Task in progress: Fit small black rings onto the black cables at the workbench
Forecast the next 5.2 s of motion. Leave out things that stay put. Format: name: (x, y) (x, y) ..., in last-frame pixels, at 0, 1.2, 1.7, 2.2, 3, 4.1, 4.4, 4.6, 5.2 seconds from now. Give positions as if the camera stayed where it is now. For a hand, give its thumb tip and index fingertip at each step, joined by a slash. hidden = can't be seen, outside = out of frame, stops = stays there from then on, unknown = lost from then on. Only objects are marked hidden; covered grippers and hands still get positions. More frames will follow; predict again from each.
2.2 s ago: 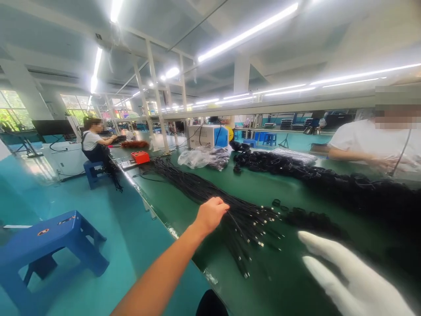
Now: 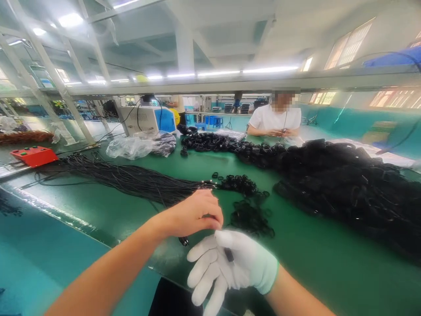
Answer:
black cable: (224, 243) (232, 246) (234, 250) (238, 232) (237, 231) (235, 226) (233, 226) (223, 242) (226, 251)
left hand: (224, 224)/(221, 234) (223, 213)/(221, 217) (228, 239)/(220, 238) (208, 244)/(211, 250) (203, 223)/(206, 229) (205, 230)/(209, 237) (218, 240)/(217, 247) (220, 238)/(213, 234) (217, 228)/(219, 230)
right hand: (215, 237)/(193, 258) (229, 245)/(204, 244) (232, 240)/(210, 240) (244, 211)/(228, 204) (242, 211)/(225, 205) (237, 207)/(226, 198) (228, 211)/(220, 205) (219, 232)/(208, 233) (224, 243)/(211, 248)

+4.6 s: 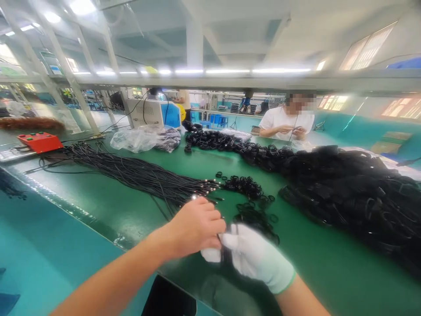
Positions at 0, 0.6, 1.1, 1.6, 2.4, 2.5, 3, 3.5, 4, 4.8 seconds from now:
black cable: (228, 247) (231, 257) (230, 262) (243, 270) (229, 242) (227, 244) (223, 246) (223, 250) (227, 240) (265, 217)
left hand: (223, 242)/(216, 237) (221, 231)/(223, 233) (221, 250)/(227, 250) (235, 256)/(249, 255) (216, 228)/(228, 220) (216, 228)/(226, 222) (215, 232)/(220, 224) (215, 234)/(220, 233) (213, 229)/(224, 221) (229, 228)/(229, 232)
right hand: (224, 237)/(212, 236) (230, 249)/(215, 253) (230, 289)/(223, 310) (243, 303)/outside (222, 251)/(209, 235) (223, 246)/(209, 238) (218, 244)/(206, 239) (212, 255)/(208, 252) (217, 243)/(211, 242) (256, 209)/(254, 205)

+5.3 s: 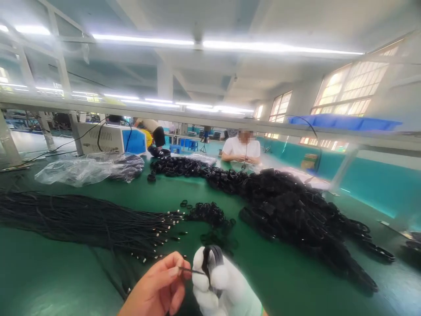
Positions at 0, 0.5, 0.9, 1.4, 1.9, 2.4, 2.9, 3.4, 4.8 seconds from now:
black cable: (211, 264) (204, 264) (194, 276) (195, 270) (200, 272) (189, 279) (186, 272) (180, 273) hidden
left hand: (182, 270)/(180, 279) (166, 310)/(176, 305) (180, 306)/(195, 258) (178, 282)/(185, 294) (185, 259)/(194, 241) (186, 269)/(197, 250) (188, 279)/(182, 283) (170, 272)/(183, 258) (88, 264)/(98, 262)
right hand: (205, 274)/(197, 264) (196, 286)/(190, 260) (182, 302)/(180, 262) (184, 294)/(184, 265) (190, 298)/(180, 258) (192, 259)/(177, 274) (177, 301)/(176, 274) (173, 304)/(171, 270) unknown

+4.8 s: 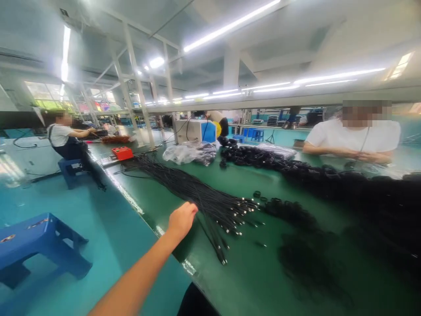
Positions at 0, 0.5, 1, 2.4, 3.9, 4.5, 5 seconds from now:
black cable: hidden (207, 195) (238, 187) (326, 293) (303, 271) (293, 280) (282, 291)
left hand: (196, 213)/(200, 214) (209, 192)/(208, 188) (224, 169)/(230, 169) outside (257, 268)/(261, 278) (260, 247)/(264, 259) (268, 280)/(262, 276)

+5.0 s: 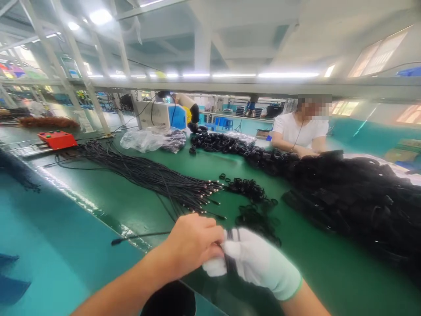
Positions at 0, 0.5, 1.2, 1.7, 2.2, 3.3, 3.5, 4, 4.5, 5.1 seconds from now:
black cable: (230, 253) (235, 238) (225, 248) (228, 260) (222, 243) (226, 269) (225, 257) (231, 243) (226, 241) (233, 241)
left hand: (221, 247)/(216, 245) (207, 225)/(210, 236) (222, 238)/(214, 233) (222, 239)/(219, 239) (215, 244)/(218, 235) (218, 243)/(236, 246) (217, 236)/(236, 240) (222, 225)/(228, 221) (222, 230)/(223, 227) (228, 230)/(229, 226)
right hand: (225, 247)/(211, 244) (239, 219)/(227, 207) (223, 234)/(211, 234) (226, 247)/(210, 253) (218, 256)/(204, 269) (237, 251)/(221, 279) (247, 248)/(233, 216) (229, 245)/(212, 232) (216, 247)/(213, 248) (223, 244)/(219, 246)

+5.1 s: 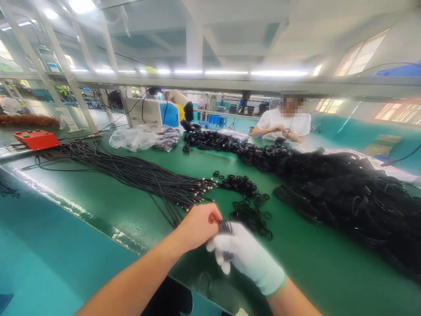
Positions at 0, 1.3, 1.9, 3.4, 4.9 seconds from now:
black cable: (226, 237) (261, 211) (245, 217) (238, 235) (224, 220)
small black ring: hidden (214, 239) (227, 223) (225, 248) hidden
left hand: (221, 226)/(222, 223) (212, 230)/(214, 232) (230, 218)/(225, 227) (218, 239)/(220, 247) (223, 222)/(219, 228)
right hand: (215, 240)/(213, 243) (254, 202)/(249, 199) (235, 214)/(233, 210) (230, 258)/(222, 226) (222, 231)/(216, 218)

